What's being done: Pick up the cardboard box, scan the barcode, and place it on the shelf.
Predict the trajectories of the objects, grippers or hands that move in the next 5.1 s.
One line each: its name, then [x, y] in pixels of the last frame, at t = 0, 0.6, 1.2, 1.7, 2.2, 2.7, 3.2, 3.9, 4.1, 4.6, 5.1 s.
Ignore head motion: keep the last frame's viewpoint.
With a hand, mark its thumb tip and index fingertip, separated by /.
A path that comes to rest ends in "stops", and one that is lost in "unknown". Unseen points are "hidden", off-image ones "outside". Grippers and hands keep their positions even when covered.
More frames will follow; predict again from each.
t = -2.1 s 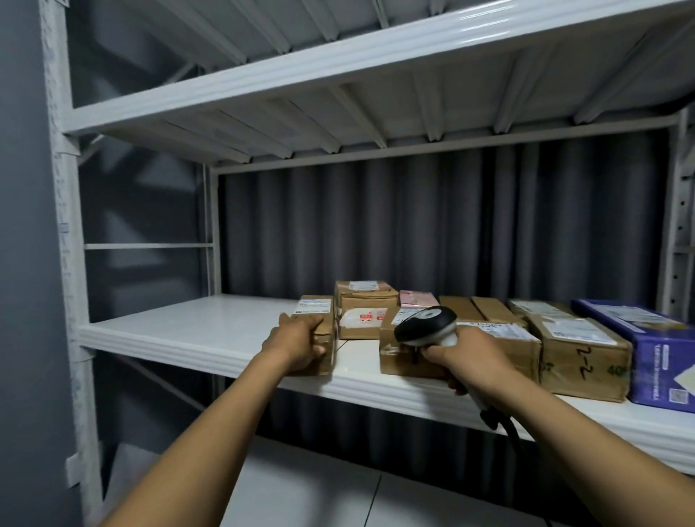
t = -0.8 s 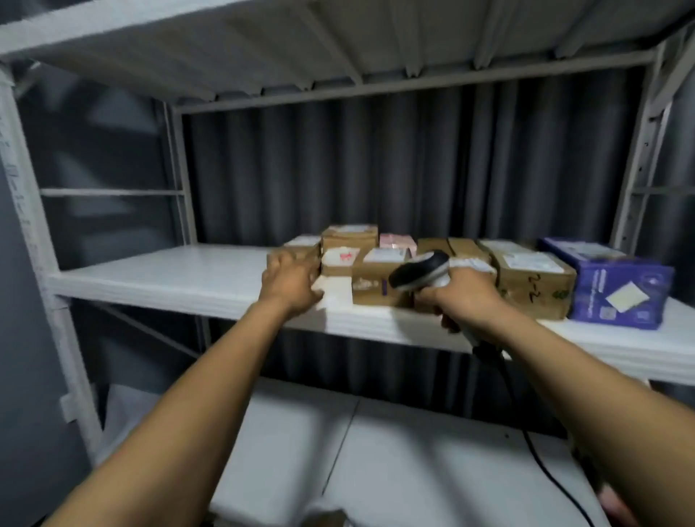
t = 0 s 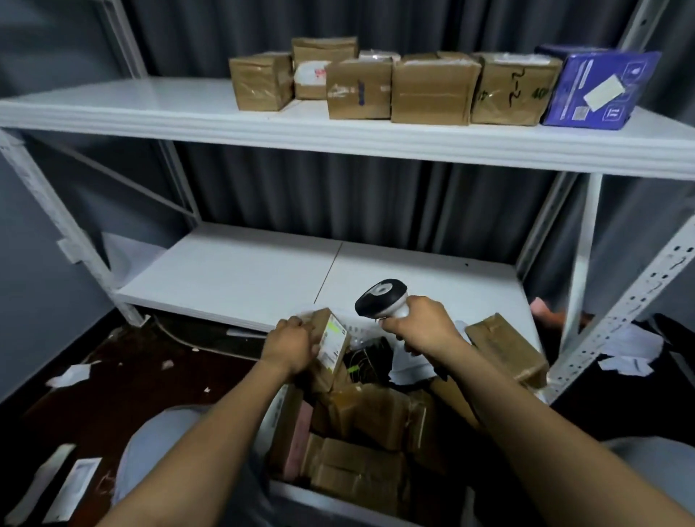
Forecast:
black and gray barcode scanner: [388, 304] [367, 328] [390, 321] [468, 294] [535, 295] [547, 306] [542, 291] [452, 153] [424, 110] [402, 89] [399, 88]
cardboard box with white and neon-yellow label: [326, 346] [313, 337] [330, 327] [406, 323] [462, 308] [436, 300] [421, 295] [316, 157] [276, 87] [260, 50] [277, 62]
left hand: [318, 342]/[310, 323] [321, 358]/[301, 335] [318, 356]/[310, 325] [363, 319]/[346, 294] [425, 319]/[388, 270] [408, 311]/[371, 268] [397, 307]/[357, 264] [309, 169]/[238, 160] [282, 103]/[194, 87] [299, 90]/[226, 2] [306, 88]/[237, 9]
right hand: [381, 320]/[394, 322] [364, 339]/[378, 344] [381, 334]/[392, 344] [449, 300]/[450, 295] [511, 297]/[504, 296] [528, 318]/[540, 334] [524, 304]/[535, 322] [429, 174]/[438, 183] [407, 128]/[414, 138] [388, 107]/[399, 118] [387, 107]/[398, 115]

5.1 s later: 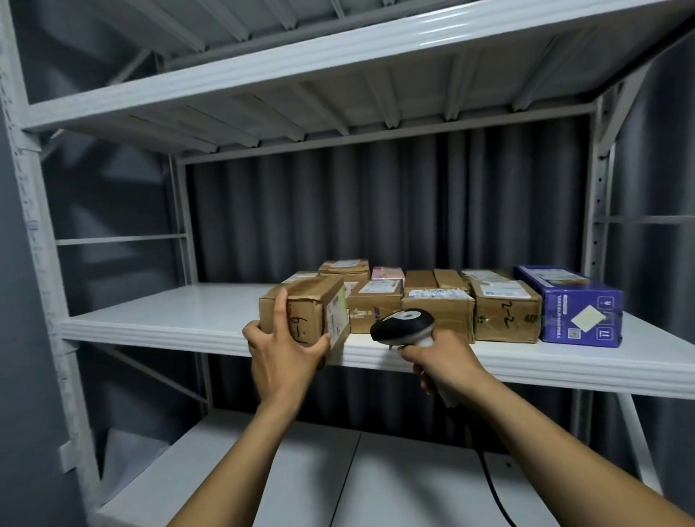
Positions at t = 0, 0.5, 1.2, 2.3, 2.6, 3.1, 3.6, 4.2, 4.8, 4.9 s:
black and gray barcode scanner: [408, 334] [410, 331] [410, 317] [421, 316] [443, 398] outside outside outside outside outside
cardboard box with white and neon-yellow label: [307, 313] [304, 300] [317, 312] [325, 299] [320, 307] stops
left hand: [330, 334]/[282, 287] [304, 281]/[270, 313] [329, 323]/[290, 284] [349, 328]/[323, 285] [362, 413]/[343, 372] outside outside outside outside outside
right hand: [400, 348]/[410, 355] [403, 345]/[413, 351] [407, 333]/[414, 337] [417, 333]/[428, 340] [441, 422]/[453, 429] outside outside outside outside outside

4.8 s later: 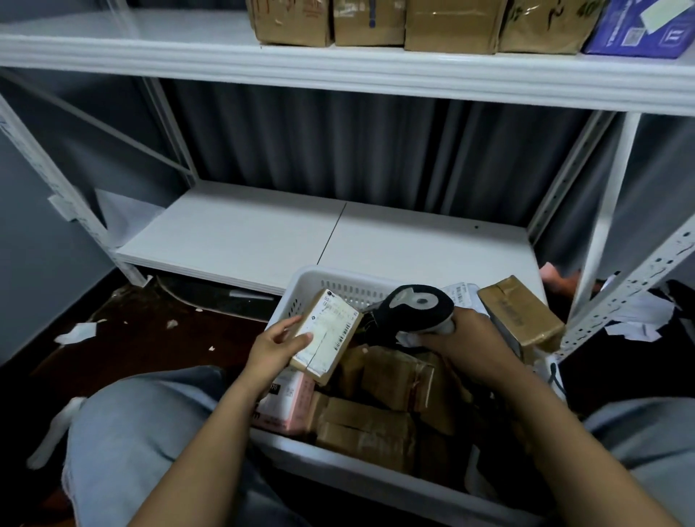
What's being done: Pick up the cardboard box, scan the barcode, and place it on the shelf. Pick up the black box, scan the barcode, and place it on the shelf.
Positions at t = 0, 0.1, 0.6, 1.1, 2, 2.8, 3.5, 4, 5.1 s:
black and gray barcode scanner: [420, 315] [421, 317] [419, 320] [413, 244] outside outside [388, 92] [395, 303] [369, 343]
small flat cardboard box with white label: [326, 335] [328, 329] [332, 329] [315, 269] outside outside [226, 19] stops
black and pink box: [285, 401] [285, 401] [285, 401] [285, 401] [285, 401] [285, 401] [285, 401] [285, 401] [288, 379]
left hand: [311, 337]/[303, 316] [311, 332]/[304, 310] [315, 330]/[309, 308] [289, 283]/[293, 262] outside [252, 25]/outside [306, 142]/[295, 116] [328, 349]/[322, 324] [313, 387]/[314, 358]
right hand: [411, 334]/[419, 328] [419, 336]/[428, 332] [424, 336]/[435, 338] [408, 267]/[419, 269] outside/[350, 2] outside/[349, 7] [385, 121]/[397, 133] [396, 325]/[403, 323] [366, 359]/[378, 363]

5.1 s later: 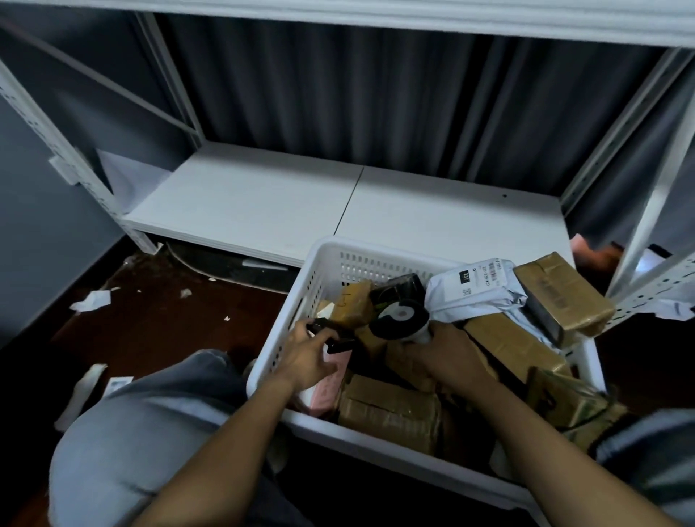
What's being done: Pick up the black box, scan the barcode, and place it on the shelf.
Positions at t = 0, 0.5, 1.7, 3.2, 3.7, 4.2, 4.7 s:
black and gray barcode scanner: [403, 325] [461, 282] [524, 274] outside outside outside outside
black and pink box: [326, 372] [407, 328] [405, 292] outside outside outside outside
left hand: [338, 366]/[337, 336] [409, 299]/[376, 270] [396, 306]/[361, 249] outside outside outside outside
right hand: [399, 343]/[412, 346] [446, 299]/[447, 299] [508, 289]/[519, 316] outside outside outside outside

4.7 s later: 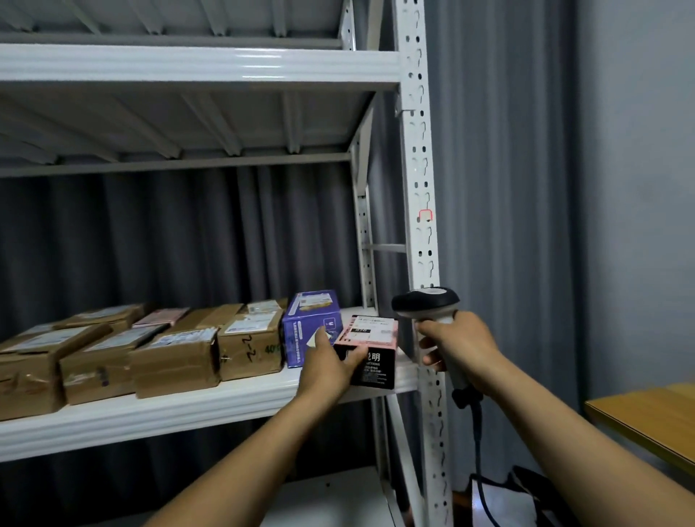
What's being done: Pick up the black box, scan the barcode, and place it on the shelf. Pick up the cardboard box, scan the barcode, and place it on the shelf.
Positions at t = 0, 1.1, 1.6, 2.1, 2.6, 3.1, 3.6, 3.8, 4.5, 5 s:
black and gray barcode scanner: [431, 312] [425, 348] outside outside outside outside outside outside outside outside
black and pink box: [368, 349] [370, 335] stops
left hand: [362, 344]/[326, 327] [355, 360]/[351, 332] outside outside outside outside outside outside outside outside
right hand: [421, 326]/[420, 334] [419, 366]/[419, 372] outside outside outside outside outside outside outside outside

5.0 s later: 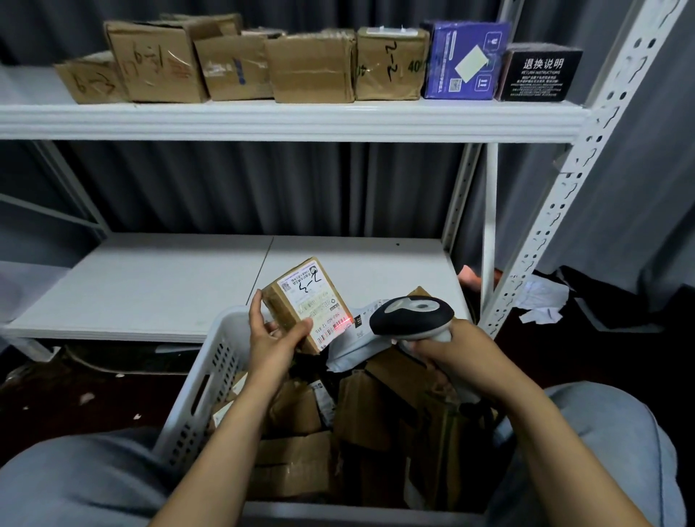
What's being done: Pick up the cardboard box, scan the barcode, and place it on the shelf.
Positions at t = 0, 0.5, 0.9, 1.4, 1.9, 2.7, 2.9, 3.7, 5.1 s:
black and gray barcode scanner: [416, 324] [481, 254] [622, 144] [685, 51] [678, 51] [666, 68] [674, 75] [516, 290] [504, 276]
small cardboard box with red-printed tape: [308, 305] [397, 237] [544, 121] [599, 62] [595, 63] [557, 54] [558, 56] [549, 69] [549, 69]
cardboard box with blue print: [420, 293] [420, 293] [420, 293] [420, 293] [420, 293] [420, 293] [420, 293] [443, 325] [441, 279]
left hand: [311, 322]/[265, 285] [362, 229]/[349, 220] [540, 118]/[516, 114] [576, 84]/[556, 49] [584, 96]/[581, 43] [563, 70]/[548, 30] [543, 80]/[540, 38] [453, 323]/[433, 295] [417, 300]/[413, 275]
right hand: [410, 344]/[421, 356] [450, 266]/[458, 246] [584, 149]/[582, 143] [656, 46]/[637, 53] [645, 53]/[632, 62] [646, 89]/[646, 97] [648, 95]/[650, 104] [506, 304]/[515, 306] [492, 275]/[482, 285]

